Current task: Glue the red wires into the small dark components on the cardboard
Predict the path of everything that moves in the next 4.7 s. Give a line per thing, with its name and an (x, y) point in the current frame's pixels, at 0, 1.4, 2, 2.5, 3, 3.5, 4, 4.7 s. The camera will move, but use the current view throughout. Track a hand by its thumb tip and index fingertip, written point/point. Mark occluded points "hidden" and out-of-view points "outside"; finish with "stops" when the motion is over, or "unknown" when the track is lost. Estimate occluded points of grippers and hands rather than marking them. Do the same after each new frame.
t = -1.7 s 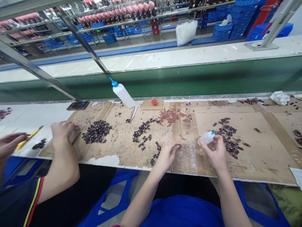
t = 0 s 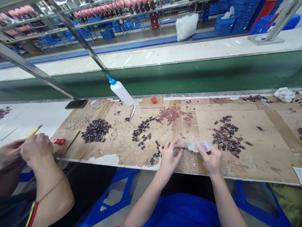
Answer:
small glue bottle with blue tip: (199, 147) (208, 137) (208, 137) (208, 137) (208, 137) (208, 137) (208, 137) (212, 139)
small dark component with red wire: (183, 148) (193, 145) (184, 148) (188, 151) (190, 150) (189, 151) (208, 150) hidden
left hand: (180, 150)/(179, 140) (192, 147)/(195, 146) (183, 150)/(185, 149) (185, 149)/(188, 151) (187, 152)/(190, 150) (189, 152)/(189, 151) (188, 152)/(190, 145) (167, 144)/(167, 146)
right hand: (197, 144)/(198, 151) (193, 148)/(193, 145) (194, 149)/(192, 145) (190, 151)/(189, 151) (190, 152)/(189, 151) (190, 153)/(190, 149) (212, 152)/(211, 150) (205, 143)/(212, 140)

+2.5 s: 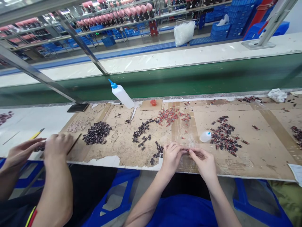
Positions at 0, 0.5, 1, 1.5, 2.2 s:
small dark component with red wire: (187, 151) (188, 149) (188, 150) (206, 150) hidden
left hand: (184, 149)/(187, 151) (186, 151)/(189, 150) (188, 152)/(188, 151) (187, 151)/(189, 145) (167, 145)/(167, 146)
right hand: (188, 151)/(188, 151) (188, 151)/(188, 151) (188, 152)/(189, 149) (209, 151)/(209, 149) (203, 142)/(210, 139)

